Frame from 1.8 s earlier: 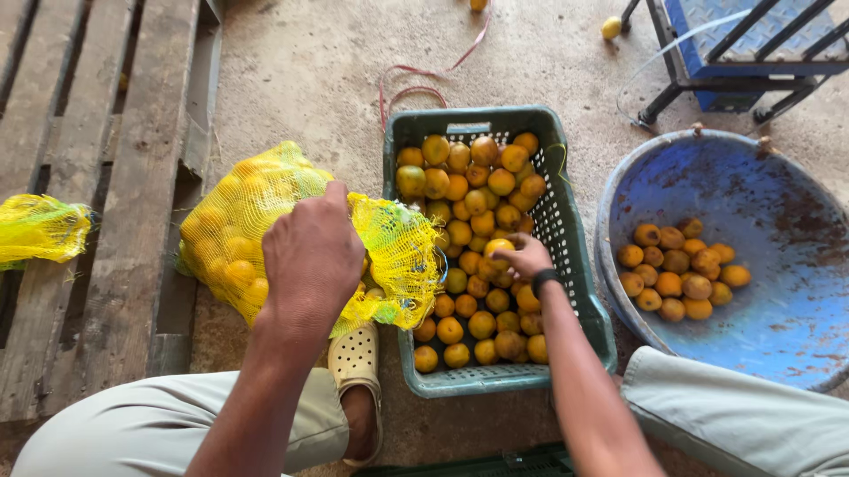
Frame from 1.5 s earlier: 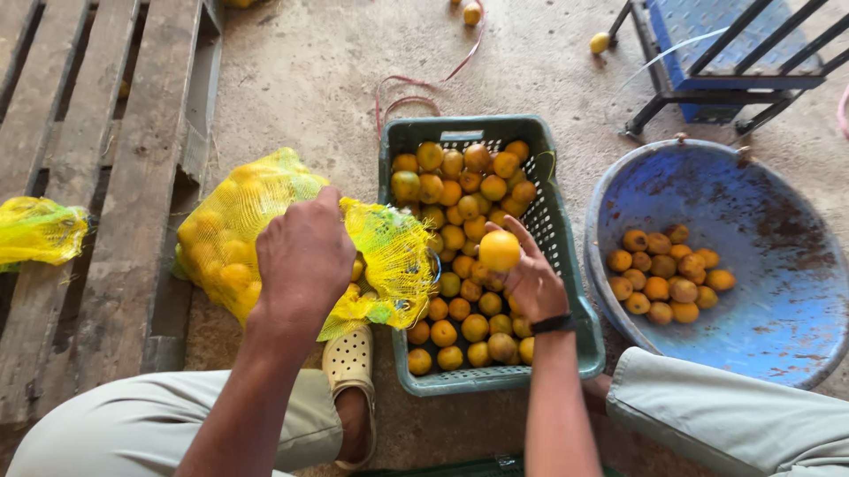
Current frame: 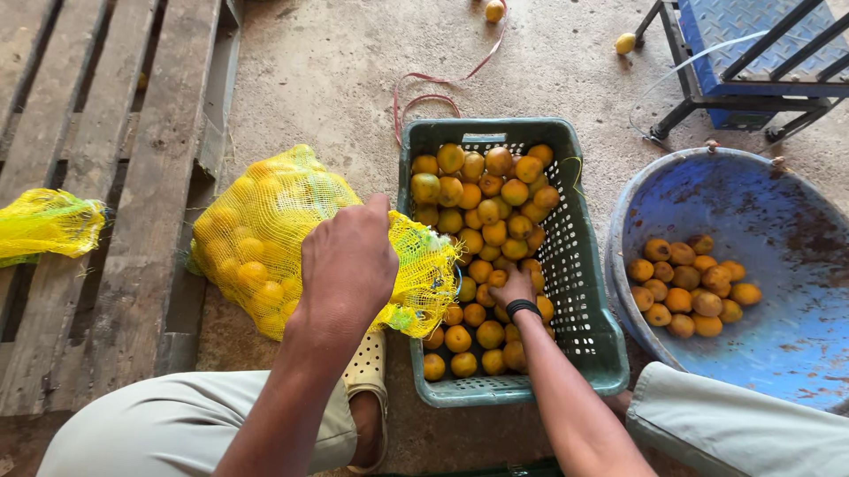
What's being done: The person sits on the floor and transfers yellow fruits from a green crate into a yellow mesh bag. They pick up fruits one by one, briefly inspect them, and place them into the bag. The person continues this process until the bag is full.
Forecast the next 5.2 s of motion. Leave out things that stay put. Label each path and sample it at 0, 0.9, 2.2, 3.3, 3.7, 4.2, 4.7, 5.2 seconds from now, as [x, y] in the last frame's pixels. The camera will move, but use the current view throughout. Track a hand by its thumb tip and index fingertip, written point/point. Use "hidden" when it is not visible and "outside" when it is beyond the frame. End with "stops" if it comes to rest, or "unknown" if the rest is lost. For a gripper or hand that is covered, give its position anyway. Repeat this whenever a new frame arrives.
yellow mesh bag of fruit: [292, 244] [291, 261] [287, 267] [287, 254] [281, 268] [277, 276] [281, 268] [281, 264]
pale yellow citrus fruit: hidden hidden hidden [507, 288] [516, 272] [463, 290] hidden hidden
yellow-orange citrus fruit: hidden hidden hidden hidden [479, 371] [479, 371] [479, 371] [496, 320]
left hand: [372, 233]/[375, 227] [383, 233]/[385, 226] [377, 238]/[386, 228] [368, 245]/[375, 238] [365, 250]/[371, 242] [367, 251]/[375, 240] [366, 242]/[373, 234] [369, 239]/[374, 230]
right hand: [491, 287]/[502, 262] [534, 250]/[502, 242] [507, 255]/[498, 263] [513, 300]/[503, 283] [528, 260]/[506, 268] [464, 268]/[450, 280] [479, 247]/[464, 260] [473, 366]/[465, 338]

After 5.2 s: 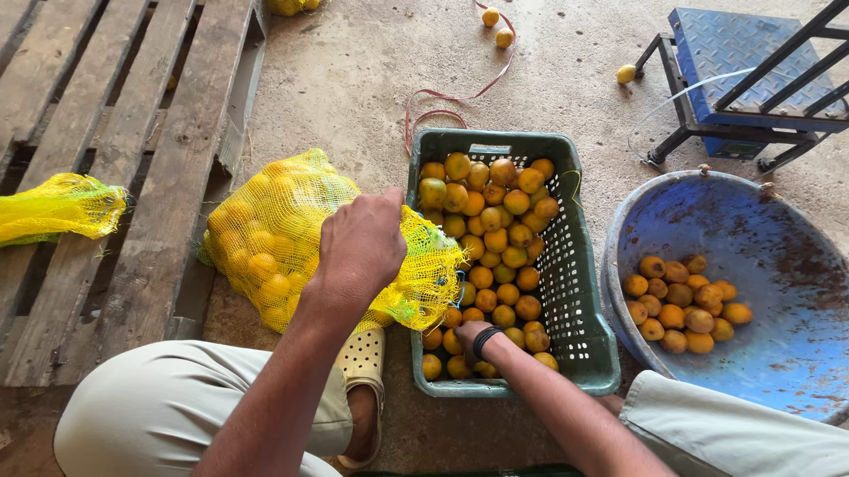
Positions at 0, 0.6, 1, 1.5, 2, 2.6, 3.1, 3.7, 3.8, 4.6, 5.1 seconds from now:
yellow mesh bag of fruit: [305, 240] [302, 243] [304, 246] [301, 243] [303, 244] [307, 234] [309, 219] [312, 219] [310, 217] [306, 235] [301, 239]
yellow-orange citrus fruit: [496, 309] [518, 249] [541, 238] [468, 271] hidden hidden hidden hidden hidden hidden hidden
blemished yellow-orange citrus fruit: hidden hidden hidden hidden hidden hidden hidden [490, 247] [501, 238] [475, 232] [483, 237]
right hand: [472, 369]/[465, 341] [545, 240]/[522, 225] [519, 235]/[530, 220] [476, 245]/[447, 261] [471, 252]/[447, 251] [480, 311]/[481, 300] [488, 307]/[482, 285] [498, 251]/[488, 242] [529, 253]/[509, 235] [501, 235]/[481, 220] [503, 231]/[483, 217]

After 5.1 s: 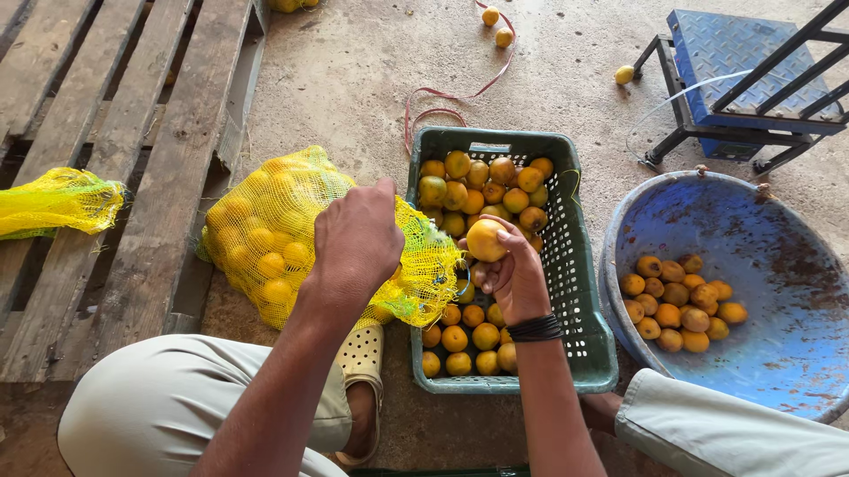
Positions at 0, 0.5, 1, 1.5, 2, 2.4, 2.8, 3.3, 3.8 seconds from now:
yellow mesh bag of fruit: [300, 238] [302, 240] [301, 238] [307, 234] [310, 237] [310, 228] [309, 214] [310, 215] [301, 231]
blemished yellow-orange citrus fruit: [487, 240] [487, 240] [498, 241] [546, 235] [709, 318] stops
greenish-yellow citrus fruit: hidden hidden hidden hidden hidden hidden hidden [500, 253] [526, 261]
right hand: [504, 232]/[484, 218] [517, 225]/[476, 222] [519, 224]/[487, 234] [562, 228]/[528, 233] [563, 250]/[552, 244] [490, 308]/[491, 288] [499, 313]/[491, 301] [499, 280]/[496, 257] [557, 262]/[499, 252]

